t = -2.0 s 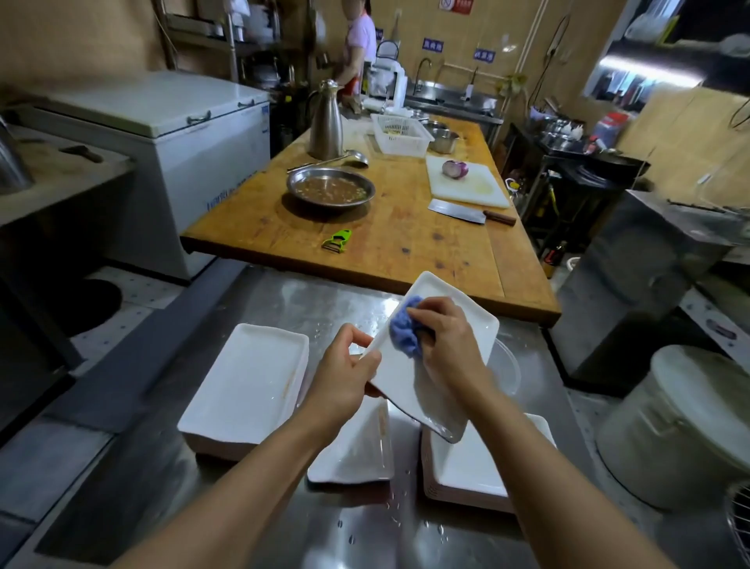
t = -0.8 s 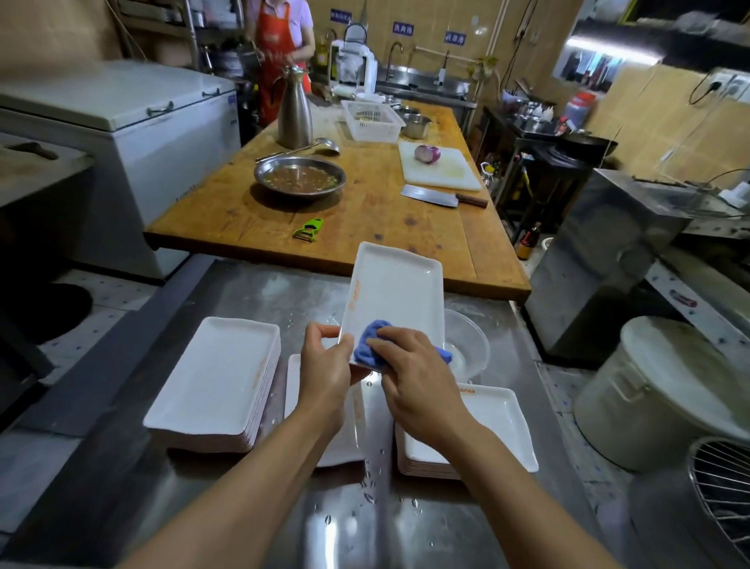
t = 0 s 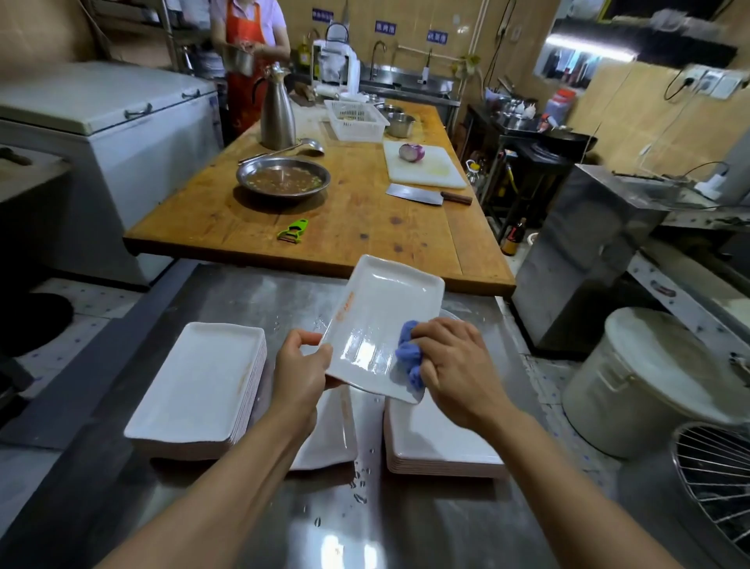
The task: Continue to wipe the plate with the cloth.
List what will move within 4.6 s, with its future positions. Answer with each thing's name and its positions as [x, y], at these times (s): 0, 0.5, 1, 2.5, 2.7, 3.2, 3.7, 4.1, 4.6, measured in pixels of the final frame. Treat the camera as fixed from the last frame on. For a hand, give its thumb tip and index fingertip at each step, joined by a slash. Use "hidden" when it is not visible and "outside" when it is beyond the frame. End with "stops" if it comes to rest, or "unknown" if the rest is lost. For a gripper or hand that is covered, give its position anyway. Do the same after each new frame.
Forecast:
white rectangular plate with red underside: [381, 327] [393, 340] [376, 347] [407, 319] [401, 326] [373, 315] [401, 372] [390, 365] [368, 331]
blue cloth: [410, 352] [392, 319] [407, 325] [461, 308] [438, 328] [402, 353] [377, 304] [392, 285] [423, 344]
left hand: [326, 347]/[326, 341] [330, 336]/[330, 337] [314, 338]/[315, 340] [349, 306]/[363, 333] [355, 295]/[389, 321] [356, 315]/[376, 303] [393, 352]/[398, 337] [375, 375]/[388, 355] [349, 340]/[363, 319]
right hand: [421, 356]/[405, 352] [376, 332]/[368, 299] [408, 333]/[394, 320] [469, 317]/[466, 314] [437, 329]/[442, 323] [401, 368]/[390, 329] [381, 311]/[367, 274] [401, 273]/[391, 275] [437, 340]/[408, 328]

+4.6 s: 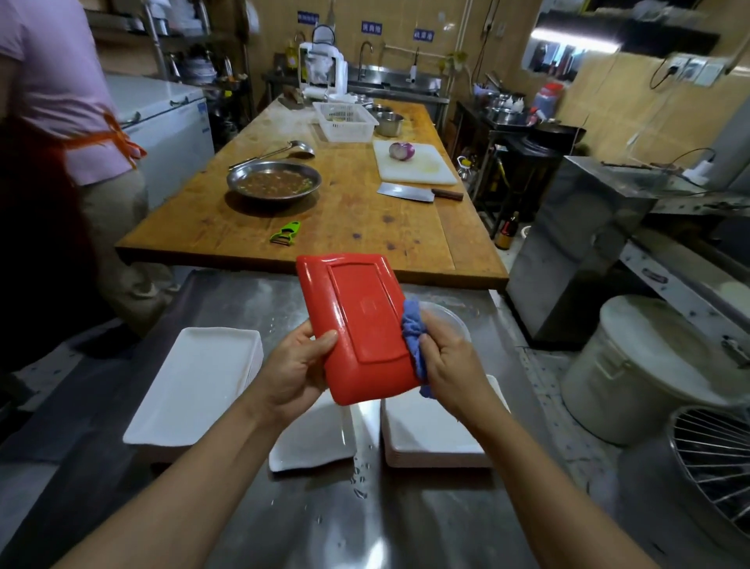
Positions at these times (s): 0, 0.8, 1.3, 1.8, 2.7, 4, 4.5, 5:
white rectangular plate with red underside: [359, 327] [375, 317] [387, 330] [436, 360] [456, 409] [449, 410] stops
white rectangular plate with red underside: [314, 428] [314, 428] [314, 428] [314, 428] [314, 428] [311, 406] [316, 379] [365, 305]
blue cloth: [414, 338] [393, 325] [423, 379] [498, 411] [555, 420] [374, 385] [396, 368] [449, 337]
left hand: [340, 336]/[354, 316] [374, 323]/[399, 311] [377, 334]/[403, 335] [423, 350]/[434, 343] [444, 434]/[465, 413] [273, 441]/[264, 419] [278, 403]/[277, 399] [325, 325]/[324, 320]
right hand: [427, 333]/[399, 323] [398, 338]/[380, 297] [420, 400]/[405, 365] [509, 403]/[494, 389] [573, 414]/[564, 404] [386, 375]/[373, 367] [409, 357]/[397, 348] [462, 324]/[453, 312]

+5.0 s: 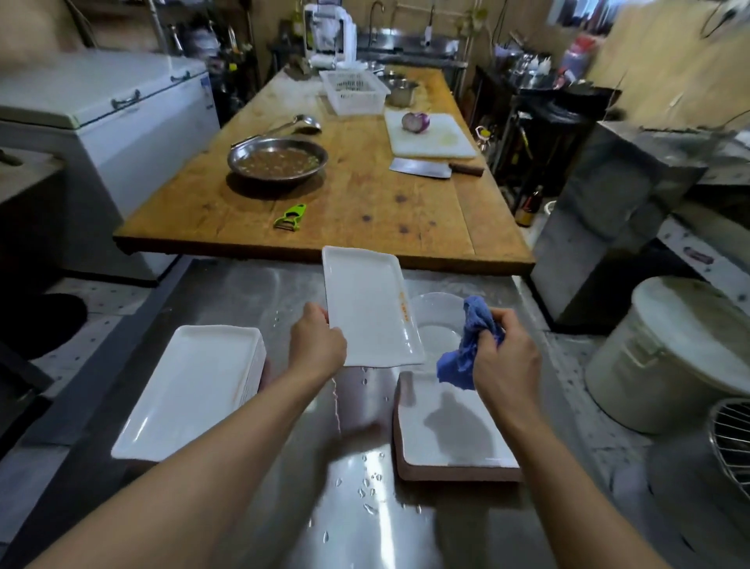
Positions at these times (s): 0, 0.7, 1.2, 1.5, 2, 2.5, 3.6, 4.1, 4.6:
white rectangular plate with red underside: [370, 307] [438, 264] [427, 277] [421, 284] [401, 298] [390, 334] [351, 295] [393, 327] [382, 297]
blue cloth: [470, 343] [508, 328] [496, 298] [447, 305] [386, 330] [352, 272] [362, 334] [369, 275] [330, 364]
left hand: [327, 326]/[326, 320] [395, 287]/[397, 268] [394, 299]/[396, 289] [395, 313]/[393, 294] [367, 330]/[380, 303] [325, 351]/[351, 317] [294, 316]/[302, 289] [329, 331]/[339, 304] [314, 316]/[317, 301]
right hand: [485, 327]/[474, 313] [523, 316]/[513, 305] [510, 284]/[510, 267] [459, 295]/[453, 290] [393, 347]/[376, 325] [356, 268]/[349, 264] [378, 345]/[376, 344] [373, 288]/[366, 253] [343, 383]/[329, 372]

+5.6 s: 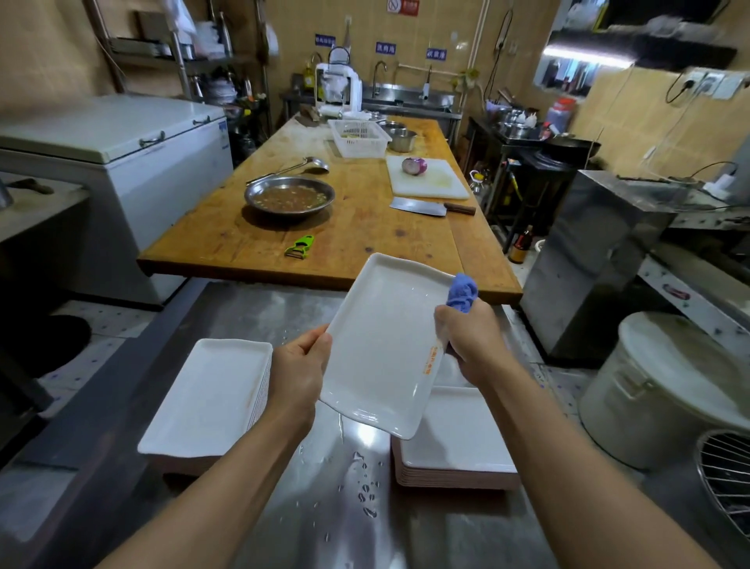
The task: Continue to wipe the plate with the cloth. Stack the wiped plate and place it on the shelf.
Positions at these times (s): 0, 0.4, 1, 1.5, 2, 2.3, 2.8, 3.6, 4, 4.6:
white rectangular plate with red underside: [388, 344] [408, 335] [390, 334] [409, 376] [400, 409] [390, 390] [365, 358] [311, 350] [278, 341] [387, 384]
blue cloth: [462, 293] [458, 285] [392, 349] [385, 340] [418, 339] [445, 359] [393, 406] [375, 426] [313, 451] [315, 479]
left hand: [327, 336]/[339, 324] [343, 318]/[348, 339] [347, 330]/[377, 328] [354, 330]/[381, 327] [360, 387]/[381, 365] [351, 382]/[367, 360] [339, 364]/[344, 346] [285, 362]/[285, 337] [258, 365]/[268, 337] [353, 414]/[386, 391]
right hand: [439, 316]/[442, 308] [446, 300]/[442, 291] [379, 403]/[372, 356] [363, 343]/[355, 320] [432, 324]/[417, 309] [464, 353]/[447, 338] [404, 409]/[396, 405] [387, 404]/[375, 399] [316, 425]/[316, 418] [507, 368]/[474, 382]

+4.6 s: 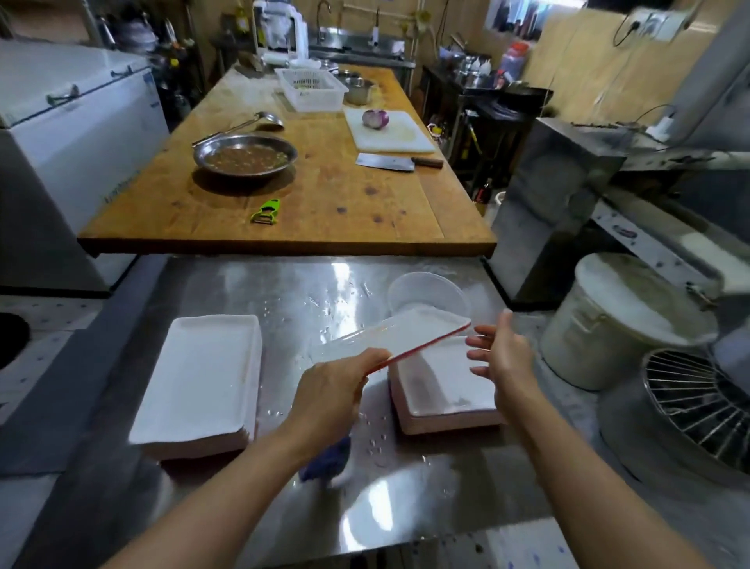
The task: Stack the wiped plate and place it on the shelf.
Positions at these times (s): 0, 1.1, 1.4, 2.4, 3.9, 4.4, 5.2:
white rectangular plate with red underside: [393, 340] [461, 372] [462, 372] [455, 379] [156, 475] outside outside
stack of white and red rectangular plates: [449, 389] [449, 389] [449, 389] [460, 382] [147, 503] outside outside
left hand: [360, 375]/[392, 348] [428, 417]/[452, 397] [421, 374]/[390, 342] [410, 371]/[409, 384] [28, 522]/[66, 513] outside outside
right hand: [504, 312]/[472, 329] [522, 397]/[519, 384] [511, 361]/[521, 361] [490, 377]/[484, 377] [243, 428]/[249, 436] [92, 457]/[106, 467] [10, 347]/[14, 357]

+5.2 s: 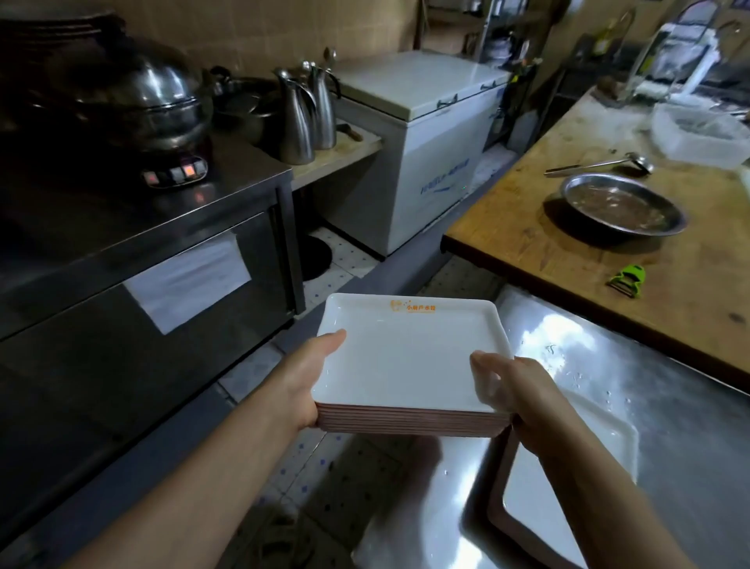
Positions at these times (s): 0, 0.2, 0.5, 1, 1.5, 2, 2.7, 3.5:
white rectangular plate with red underside: [412, 353] [392, 302] [360, 239] [377, 159] [415, 109] [451, 72] [510, 59] [542, 44]
stack of white and red rectangular plates: [412, 367] [390, 313] [357, 248] [375, 165] [413, 114] [448, 76] [508, 62] [541, 46]
left hand: [347, 335]/[360, 348] [341, 284]/[351, 298] [320, 224]/[329, 234] [346, 150]/[354, 161] [390, 100]/[395, 108] [434, 70]/[436, 76] [494, 52]/[495, 56] [528, 39]/[529, 42]
right hand: [471, 362]/[474, 375] [444, 319]/[446, 327] [403, 253]/[405, 262] [410, 167]/[413, 176] [441, 117]/[444, 129] [471, 80]/[470, 80] [528, 68]/[529, 75] [556, 48]/[559, 57]

